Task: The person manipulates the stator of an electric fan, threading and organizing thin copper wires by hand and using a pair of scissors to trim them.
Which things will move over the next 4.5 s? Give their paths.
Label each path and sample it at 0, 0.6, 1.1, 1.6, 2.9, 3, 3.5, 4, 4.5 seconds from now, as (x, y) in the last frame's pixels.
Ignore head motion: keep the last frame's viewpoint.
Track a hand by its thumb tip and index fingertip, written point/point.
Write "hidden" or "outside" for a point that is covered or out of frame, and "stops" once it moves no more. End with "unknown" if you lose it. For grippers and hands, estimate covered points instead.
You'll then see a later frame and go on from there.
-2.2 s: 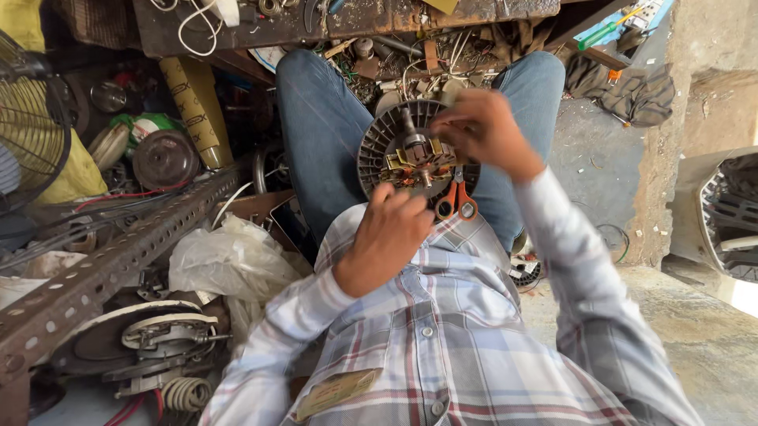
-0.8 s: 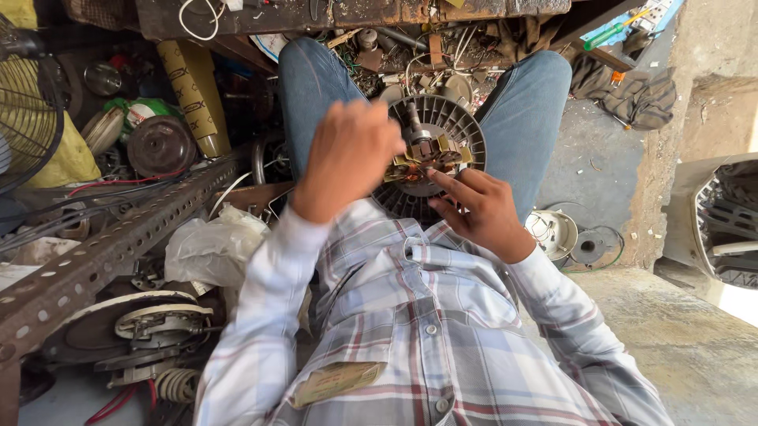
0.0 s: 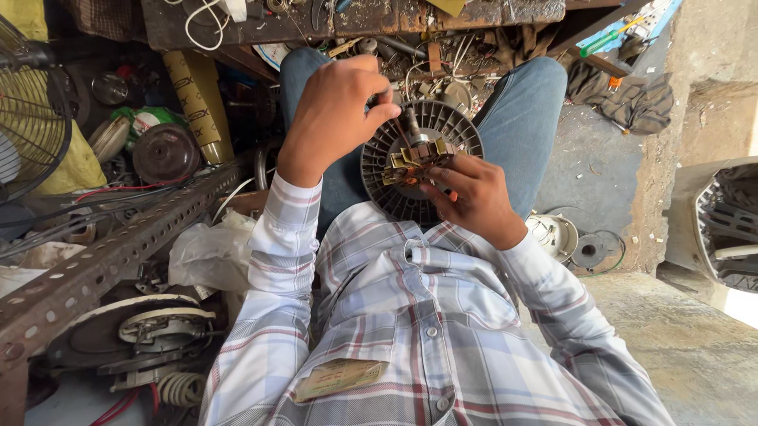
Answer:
fan stator with metal shaft: (419, 161) (425, 158) (435, 149) (427, 159) (427, 157) (426, 156) (438, 150) (429, 156) (438, 150)
thin copper wire: (400, 130) (406, 120) (425, 132) (406, 161) (414, 125) (414, 111) (439, 118) (407, 157) (456, 98)
left hand: (400, 114)/(378, 108) (407, 96)/(388, 91) (449, 168)/(436, 173) (403, 154)/(395, 158) (418, 108)/(405, 101) (416, 100)/(404, 86) (442, 150)/(435, 155) (406, 155)/(388, 159) (450, 85)/(447, 69)
right hand: (424, 190)/(429, 175) (431, 193)/(431, 176) (430, 125)/(421, 121) (435, 204)/(433, 172) (430, 201)/(425, 170) (434, 193)/(435, 172) (438, 127)/(430, 120) (435, 204)/(431, 171) (426, 110)/(428, 99)

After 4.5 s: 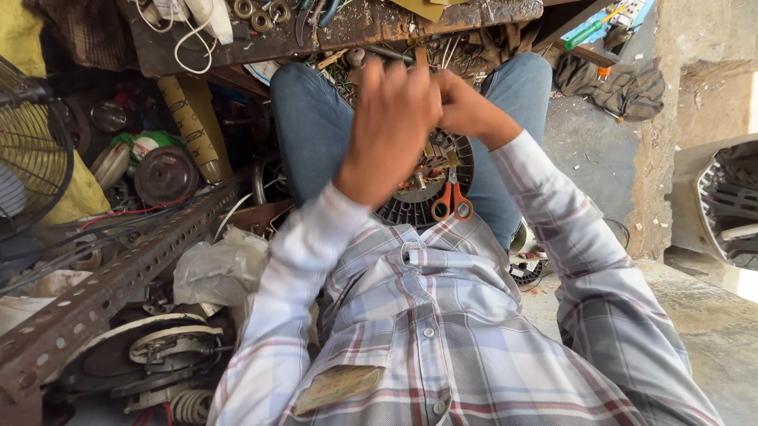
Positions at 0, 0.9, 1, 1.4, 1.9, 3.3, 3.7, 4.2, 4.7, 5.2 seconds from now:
thin copper wire: (436, 106) (412, 110) (419, 97) (359, 178) (395, 142) (334, 171) (400, 122) (353, 169) (395, 126) (416, 143)
left hand: (428, 96)/(423, 80) (401, 96)/(390, 93) (418, 72)/(405, 76) (423, 225)/(418, 231) (400, 116)/(384, 120) (406, 216)/(397, 217) (398, 105)/(384, 99) (426, 216)/(422, 216) (396, 106)/(382, 106) (424, 197)/(418, 204)
right hand: (409, 120)/(410, 109) (443, 136)/(454, 136) (421, 118)/(420, 103) (441, 138)/(439, 134) (423, 211)/(415, 185) (427, 200)/(420, 180) (439, 157)/(452, 161) (439, 132)/(438, 127) (434, 192)/(437, 179) (432, 134)/(424, 127)

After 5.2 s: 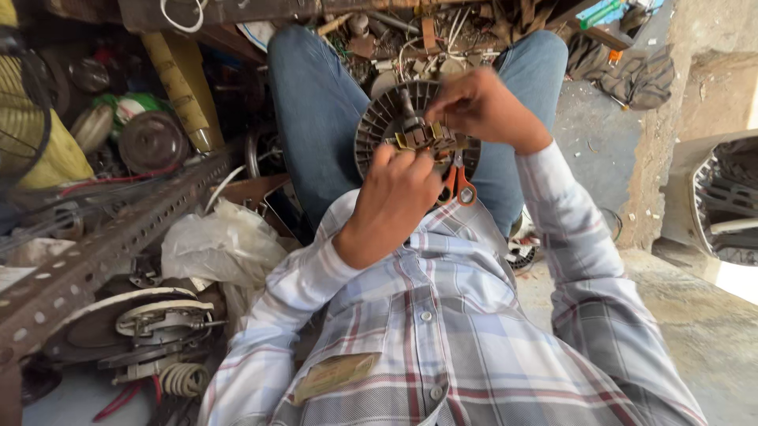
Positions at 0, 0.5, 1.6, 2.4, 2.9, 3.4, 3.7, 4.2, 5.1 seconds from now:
thin copper wire: (424, 128) (405, 132) (406, 132) (344, 158) (428, 88) (358, 173) (402, 146) (431, 96) (354, 164)
left hand: (430, 185)/(423, 193) (404, 119)/(391, 117) (405, 118)/(391, 119) (424, 221)/(411, 216) (422, 73)/(407, 70) (426, 222)/(424, 206) (402, 128)/(392, 137) (437, 124)/(425, 129) (435, 200)/(432, 180)
right hand: (441, 119)/(433, 111) (432, 195)/(427, 164) (434, 198)/(428, 169) (439, 189)/(429, 173) (443, 116)/(454, 111) (446, 148)/(449, 155) (426, 205)/(425, 175) (424, 104)/(420, 100) (434, 146)/(427, 137)

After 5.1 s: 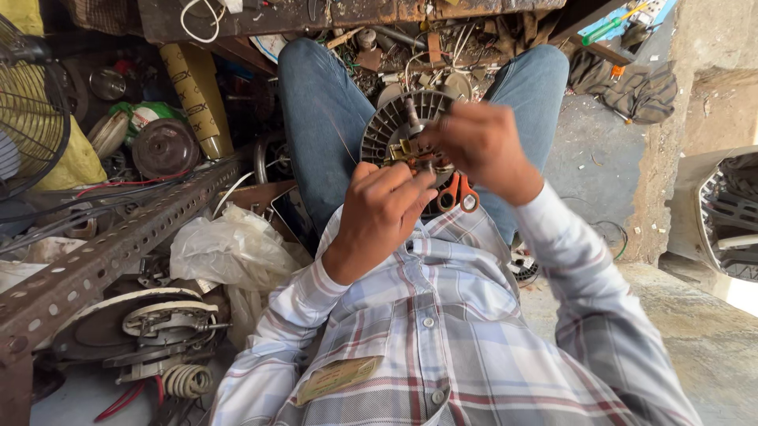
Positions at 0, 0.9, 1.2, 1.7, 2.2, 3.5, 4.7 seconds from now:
thin copper wire: (355, 160) (407, 170) (406, 112) (430, 127) (407, 136) (415, 103) (438, 76)
left hand: (435, 195)/(432, 175) (405, 184)/(399, 190) (409, 98)/(395, 97) (439, 183)/(432, 190) (406, 122)/(390, 124) (412, 84)/(397, 86) (439, 58)/(433, 57)
right hand: (435, 144)/(428, 134) (435, 193)/(435, 170) (439, 166)/(457, 161) (439, 122)/(437, 113) (431, 194)/(428, 167) (443, 146)/(450, 136) (435, 100)/(440, 94)

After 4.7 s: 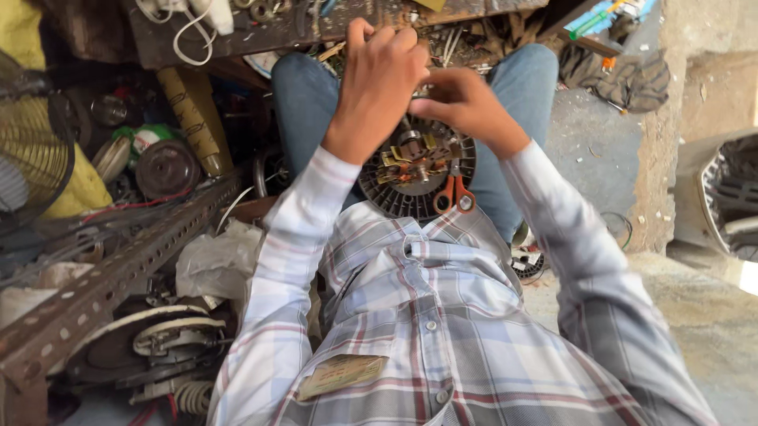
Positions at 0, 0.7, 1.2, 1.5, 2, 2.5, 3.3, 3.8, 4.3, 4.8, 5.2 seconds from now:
thin copper wire: (424, 83) (406, 173) (427, 101) (422, 138) (396, 138) (420, 127) (427, 94) (326, 136) (394, 135) (422, 133) (396, 172)
left hand: (422, 66)/(417, 65) (408, 173)/(399, 178) (424, 77)/(417, 79) (428, 197)/(428, 197) (391, 115)/(381, 118) (436, 154)/(429, 159) (395, 65)/(391, 76) (422, 203)/(418, 208) (389, 124)/(378, 123) (425, 156)/(421, 162) (388, 166)/(390, 171)
right hand: (423, 106)/(428, 100) (431, 197)/(424, 174) (409, 122)/(404, 113) (429, 129)/(427, 120) (428, 199)/(418, 171) (426, 133)/(423, 126) (445, 126)/(448, 111) (443, 117)/(443, 109) (431, 189)/(431, 170) (431, 130)/(424, 124) (429, 191)/(426, 180)

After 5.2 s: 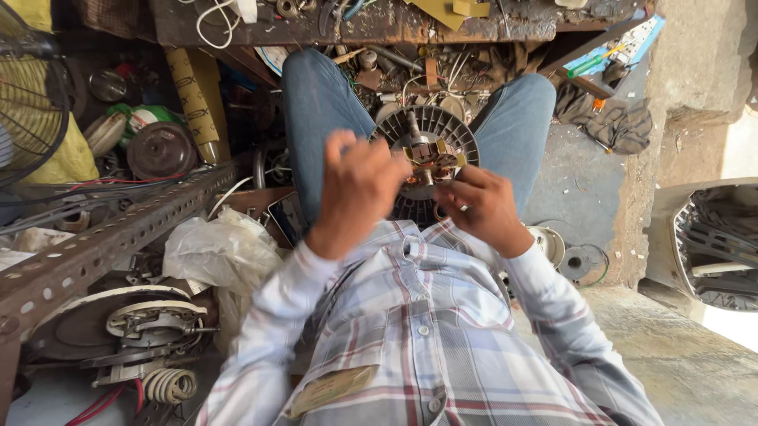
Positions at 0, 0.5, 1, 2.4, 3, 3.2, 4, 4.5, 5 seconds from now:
thin copper wire: (409, 173) (409, 169) (429, 99) (437, 116) (406, 148) (413, 113) (413, 118) (411, 94) (416, 108)
left hand: (402, 166)/(403, 171) (404, 169)/(395, 163) (421, 84)/(412, 79) (437, 135)/(428, 140) (406, 136)/(394, 138) (411, 90)/(401, 88) (410, 102)/(394, 104) (413, 67)/(399, 69) (421, 87)/(405, 90)
right hand: (436, 197)/(435, 185) (428, 172)/(424, 160) (437, 120)/(446, 119) (430, 130)/(424, 121) (430, 203)/(427, 173) (445, 135)/(459, 140) (416, 168)/(429, 115) (408, 132)/(402, 130) (416, 134)/(408, 127)

